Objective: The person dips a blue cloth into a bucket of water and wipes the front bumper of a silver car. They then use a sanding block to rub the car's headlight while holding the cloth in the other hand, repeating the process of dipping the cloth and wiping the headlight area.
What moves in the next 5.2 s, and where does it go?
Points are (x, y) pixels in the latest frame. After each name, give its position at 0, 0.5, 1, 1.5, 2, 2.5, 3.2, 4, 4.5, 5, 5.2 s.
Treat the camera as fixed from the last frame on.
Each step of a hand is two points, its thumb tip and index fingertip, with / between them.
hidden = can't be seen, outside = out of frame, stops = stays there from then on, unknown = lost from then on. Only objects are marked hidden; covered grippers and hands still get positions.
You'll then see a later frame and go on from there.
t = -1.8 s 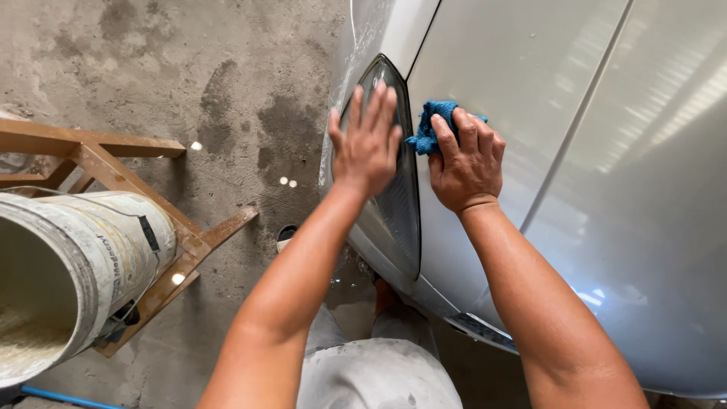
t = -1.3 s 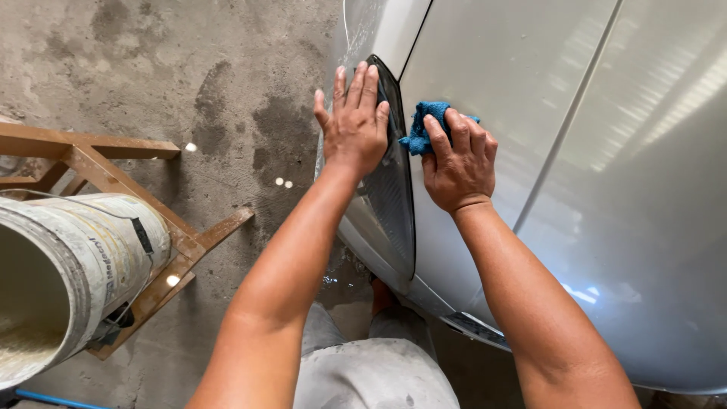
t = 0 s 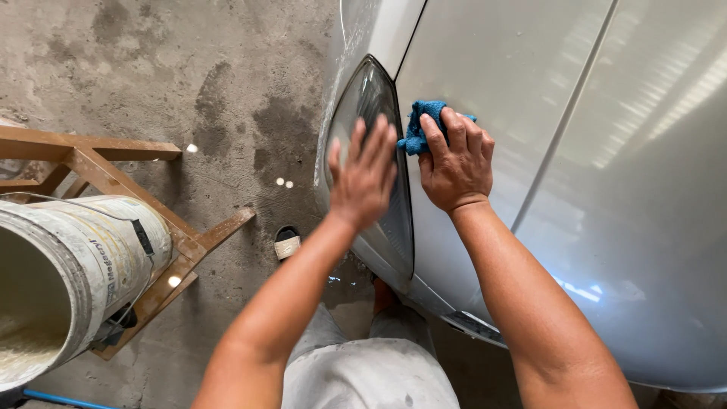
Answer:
left hand: (391, 166)/(388, 129) (386, 150)/(375, 111) (387, 148)/(381, 109) (387, 161)/(381, 124) (407, 208)/(401, 177) (399, 210)/(392, 179) (378, 155)/(361, 120) (371, 117)/(352, 81) (375, 121)/(357, 84) (388, 180)/(376, 143) (383, 119)/(368, 81)

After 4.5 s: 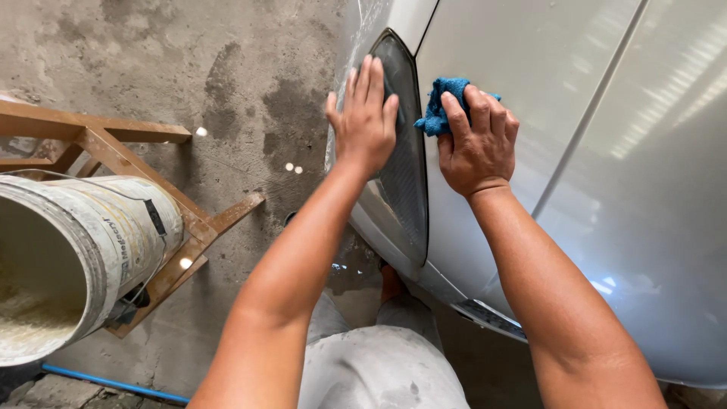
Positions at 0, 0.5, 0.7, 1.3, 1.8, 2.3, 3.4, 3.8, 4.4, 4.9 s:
blue cloth: (446, 102) (446, 104) (446, 104) (446, 104) (446, 104) (445, 105) (374, 88) (388, 223) (399, 235) (436, 103)
dark sanding block: (384, 91) hidden hidden hidden hidden hidden (303, 255) (321, 261) (345, 239) (357, 133)
left hand: (392, 100)/(374, 60) (403, 162)/(393, 124) (401, 98)/(386, 56) (405, 105)/(395, 61) (403, 110)/(394, 66) (394, 138)/(379, 99) (303, 261)/(303, 225) (322, 264)/(313, 227) (347, 242)/(334, 214) (369, 154)/(356, 124)
right hand: (443, 133)/(445, 95) (443, 134)/(444, 97) (444, 133)/(444, 96) (444, 133)/(444, 96) (444, 133)/(445, 96) (443, 133)/(444, 97) (367, 127)/(361, 81) (404, 252)/(383, 236) (413, 265)/(392, 245) (433, 129)/(427, 95)

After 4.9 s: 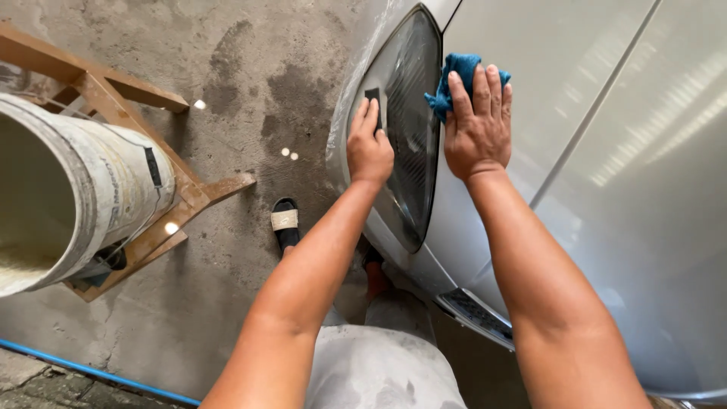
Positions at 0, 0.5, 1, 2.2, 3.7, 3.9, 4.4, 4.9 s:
dark sanding block: (374, 108) (391, 79) hidden (401, 51) (382, 123) (413, 39) hidden hidden
left hand: (383, 130)/(375, 98) (423, 115)/(389, 75) (419, 140)/(389, 91) (428, 96)/(398, 45) (420, 180)/(389, 126) (444, 98)/(409, 41) (449, 112)/(420, 60) (430, 133)/(421, 87)

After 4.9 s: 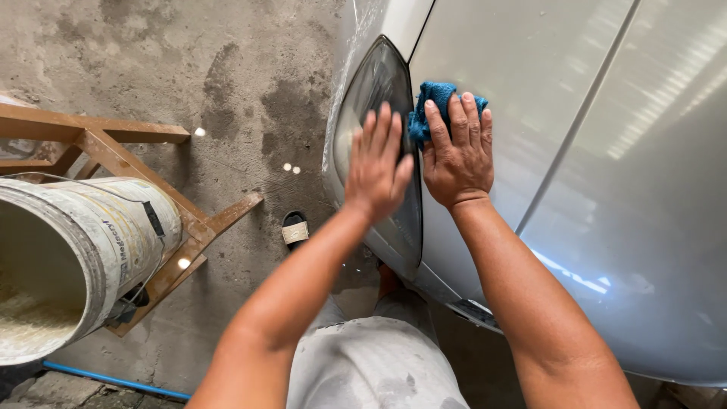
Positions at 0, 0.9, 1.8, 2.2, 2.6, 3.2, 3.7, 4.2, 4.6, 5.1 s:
dark sanding block: hidden hidden (374, 74) (356, 158) (353, 148) hidden hidden hidden (378, 65) (370, 185)
left hand: (410, 158)/(395, 113) (413, 209)/(393, 161) (394, 110)/(369, 69) (391, 194)/(353, 157) (392, 189)/(351, 147) (404, 202)/(374, 152) (390, 166)/(378, 128) (395, 127)/(385, 86) (381, 117)/(381, 73) (358, 214)/(365, 182)
right hand: (429, 138)/(430, 101) (430, 143)/(430, 106) (430, 140)/(430, 104) (430, 141)/(430, 103) (431, 140)/(429, 103) (433, 141)/(431, 102) (429, 141)/(427, 103) (429, 140)/(428, 104) (429, 141)/(428, 102) (413, 137)/(421, 95)

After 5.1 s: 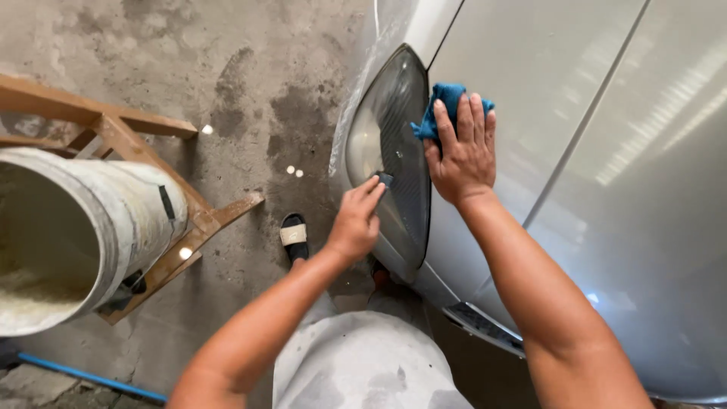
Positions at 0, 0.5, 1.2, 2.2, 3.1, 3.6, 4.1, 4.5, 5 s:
blue cloth: (446, 108) (366, 130) (392, 172) (389, 294) (401, 212) (382, 177) (380, 164) (454, 118) (470, 112)
dark sanding block: (383, 182) (303, 222) (324, 229) (362, 279) (330, 259) (324, 252) (337, 213) (390, 110) hidden
left hand: (370, 209)/(379, 178) (302, 240)/(305, 215) (320, 246)/(320, 221) (369, 262)/(385, 249) (320, 258)/(337, 243) (319, 253)/(329, 234) (338, 217)/(334, 195) (397, 138)/(390, 109) (426, 131)/(402, 92)
right hand: (427, 138)/(439, 99) (363, 164)/(362, 145) (400, 204)/(383, 186) (397, 307)/(393, 283) (418, 195)/(406, 184) (374, 217)/(370, 190) (394, 191)/(374, 172) (454, 140)/(455, 110) (463, 141)/(477, 106)

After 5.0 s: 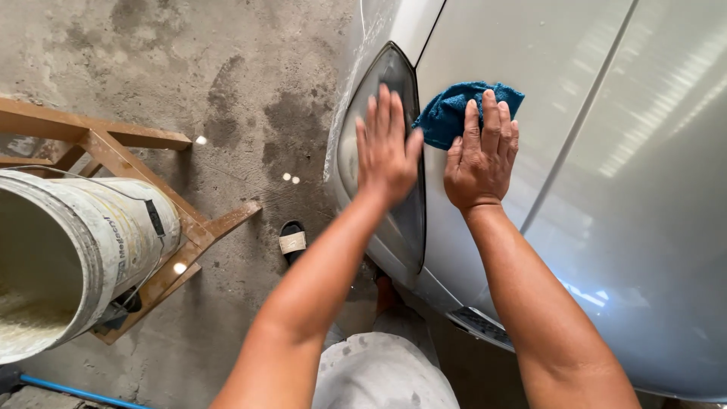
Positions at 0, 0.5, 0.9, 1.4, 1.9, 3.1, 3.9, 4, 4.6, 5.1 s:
dark sanding block: hidden hidden hidden hidden hidden (396, 210) (392, 103) (391, 81) hidden hidden
left hand: (419, 132)/(392, 93) (421, 157)/(401, 114) (426, 231)/(410, 189) (431, 232)/(414, 188) (429, 243)/(413, 199) (425, 250)/(397, 209) (427, 145)/(394, 101) (433, 130)/(395, 87) (428, 176)/(412, 128) (416, 124)/(389, 82)
right hand: (458, 140)/(471, 103) (455, 144)/(451, 114) stops

